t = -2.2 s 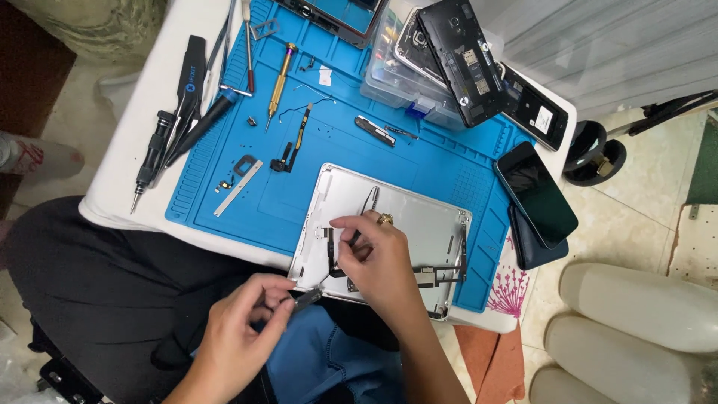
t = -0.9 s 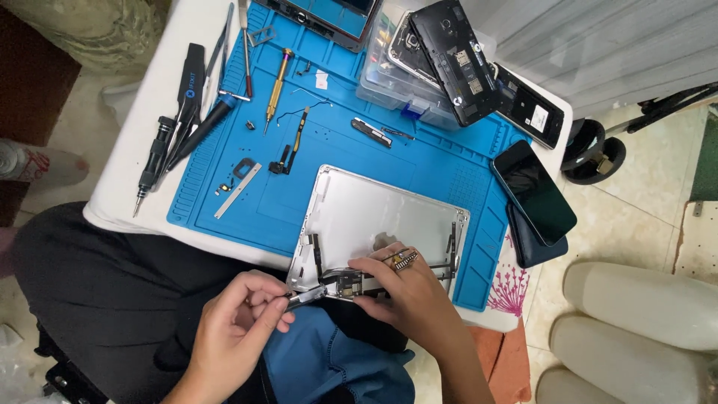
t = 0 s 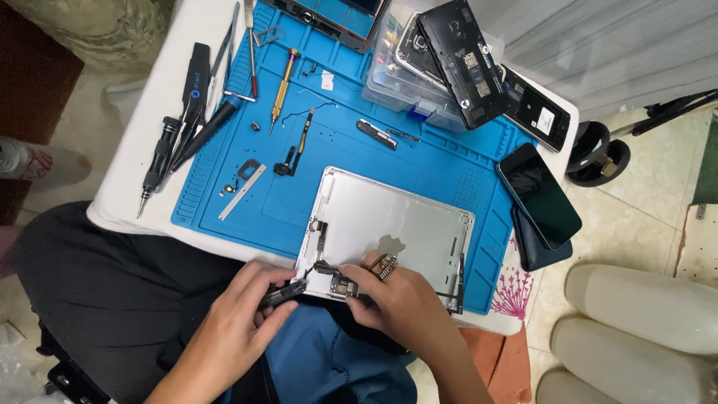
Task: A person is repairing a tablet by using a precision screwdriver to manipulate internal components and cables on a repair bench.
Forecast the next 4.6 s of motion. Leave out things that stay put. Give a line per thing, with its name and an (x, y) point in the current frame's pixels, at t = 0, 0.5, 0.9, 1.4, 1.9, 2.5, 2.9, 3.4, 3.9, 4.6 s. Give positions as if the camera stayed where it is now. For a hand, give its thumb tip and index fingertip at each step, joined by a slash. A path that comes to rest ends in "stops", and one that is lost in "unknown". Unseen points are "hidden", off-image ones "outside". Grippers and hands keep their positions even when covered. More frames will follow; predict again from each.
small black cleaning brush: (376, 273) (369, 269) (367, 257) (369, 259) (371, 265) (368, 252) (368, 244) (369, 240) (367, 240) (365, 252)
left hand: (294, 306)/(296, 276) (296, 299)/(297, 242) (298, 296)/(300, 239) (298, 296)/(298, 241) (298, 300)/(300, 246) (297, 297)/(297, 243) (300, 296)/(298, 236) stops
right hand: (353, 300)/(344, 271) (345, 299)/(329, 239) (347, 295)/(324, 234) (337, 298)/(325, 233) (330, 302)/(324, 248) (325, 293)/(316, 229) (328, 294)/(315, 222) (328, 291)/(312, 221) (328, 292)/(310, 223) (326, 299)/(311, 234)

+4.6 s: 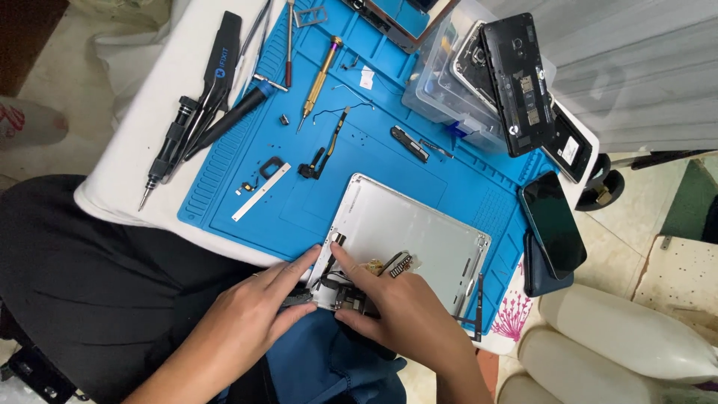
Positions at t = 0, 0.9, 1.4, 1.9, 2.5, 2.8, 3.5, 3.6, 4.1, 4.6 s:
black precision screwdriver: (168, 149) (168, 149) (168, 149) (168, 149) (168, 149) (168, 149) (168, 149) (168, 149) (160, 142) (166, 86)
logic board with black flex cables: (368, 303) (358, 296) (384, 290) (383, 290) stops
small black cleaning brush: (386, 270) (380, 271) (359, 242) (352, 244) (353, 240) (355, 235) stops
left hand: (312, 310)/(318, 247) (313, 311)/(318, 246) (311, 311)/(317, 247) (311, 310)/(317, 247) (315, 310)/(317, 246) (319, 309)/(317, 245) (282, 310)/(274, 237) (245, 267)/(246, 220) (160, 174)/(136, 162) (209, 128)/(173, 79)
right hand: (339, 317)/(329, 245) (334, 307)/(329, 241) (336, 247)/(338, 235) (334, 240)/(337, 232) (331, 241)/(336, 232) (334, 239)/(336, 230) (335, 241)/(338, 234) stops

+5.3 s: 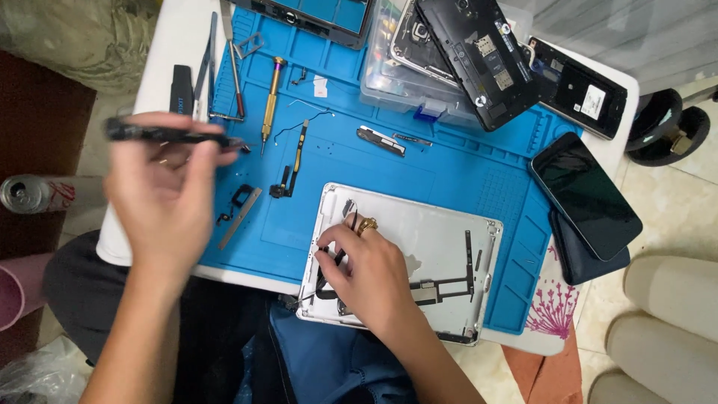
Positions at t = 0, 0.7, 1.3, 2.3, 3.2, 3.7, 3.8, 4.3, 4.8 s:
black precision screwdriver: (177, 136) (133, 213) (183, 221) (238, 178) (160, 167) (142, 191) (141, 193) (146, 201) (177, 221)
left hand: (209, 145)/(188, 125) (159, 217)/(136, 204) (200, 226)/(183, 209) (257, 174)/(240, 165) (177, 162)/(154, 155) (153, 191)/(134, 182) (151, 193)/(137, 187) (155, 203)/(140, 195) (187, 222)/(172, 213)

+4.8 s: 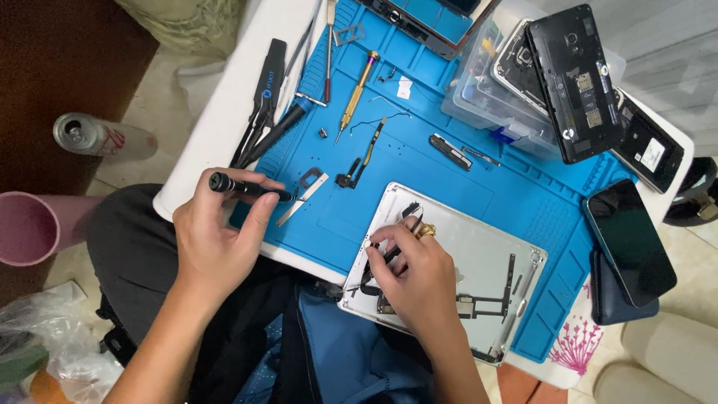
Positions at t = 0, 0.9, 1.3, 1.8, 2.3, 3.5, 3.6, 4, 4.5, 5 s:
black precision screwdriver: (254, 190) (255, 189) (259, 189) (373, 147) (379, 138) (337, 210) (337, 210) (339, 209) (341, 209) (335, 222)
left hand: (270, 193)/(258, 181) (272, 193)/(260, 179) (276, 190)/(264, 179) (387, 154)/(382, 142) (394, 147)/(391, 136) (346, 219)/(344, 204) (346, 219)/(345, 203) (347, 218)/(348, 203) (349, 218)/(348, 204) (347, 230)/(329, 199)
right hand: (369, 250)/(372, 244) (370, 250)/(372, 245) (370, 248)/(371, 243) (372, 247)/(374, 246) (374, 249)/(379, 250) (381, 240)/(388, 229) (380, 240)/(386, 230) (381, 240)/(386, 237) (381, 239)/(387, 238) (379, 250)/(386, 236)

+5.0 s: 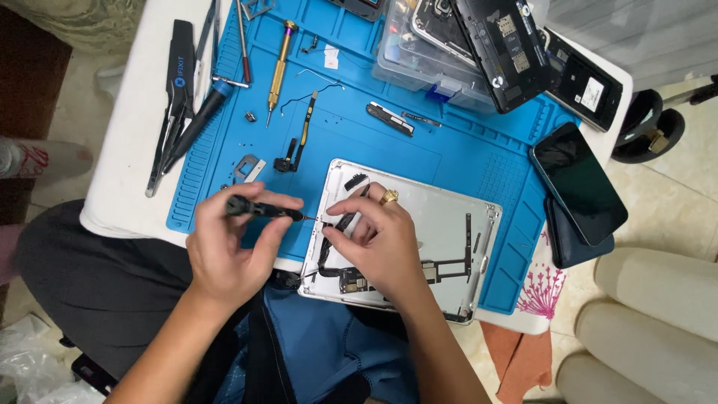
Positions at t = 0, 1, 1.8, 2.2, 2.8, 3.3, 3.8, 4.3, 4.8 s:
black precision screwdriver: (269, 210) (295, 217) (311, 221) (314, 221) (318, 221) hidden hidden hidden hidden
left hand: (286, 216)/(257, 186) (320, 218)/(296, 202) (323, 226)/(335, 223) (328, 227)/(337, 224) (324, 221)/(336, 215) (329, 226)/(338, 218) (330, 236)/(340, 224) (333, 240)/(346, 239) (320, 235)/(341, 241)

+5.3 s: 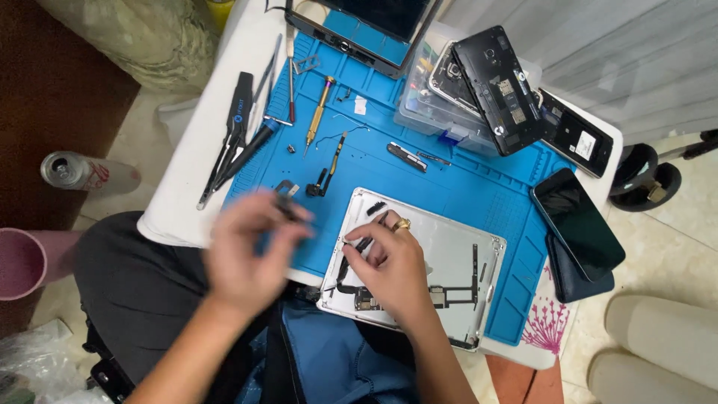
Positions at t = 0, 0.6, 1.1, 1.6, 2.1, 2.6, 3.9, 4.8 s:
black precision screwdriver: (287, 209) (187, 185) stops
small black speaker module: (307, 294) (307, 294) (307, 294) (307, 294) (311, 294) (309, 297) (331, 286) (337, 272)
small black cleaning brush: (361, 241) (357, 236) (353, 238) (357, 232) (372, 257) (369, 264) (372, 276) (370, 276)
left hand: (299, 222)/(291, 215) (185, 185)/(195, 162) (256, 221)/(274, 215) (301, 250)/(315, 247) (309, 307)/(321, 282) (311, 304)/(315, 292) (324, 296)/(332, 294) (325, 302)/(324, 296)
right hand: (352, 247)/(348, 240) (363, 235)/(370, 210) (366, 228)/(371, 203) (366, 220)/(363, 204) (386, 257)/(388, 250) (379, 264)/(380, 259) (346, 294)/(335, 280) (331, 299)/(347, 250)

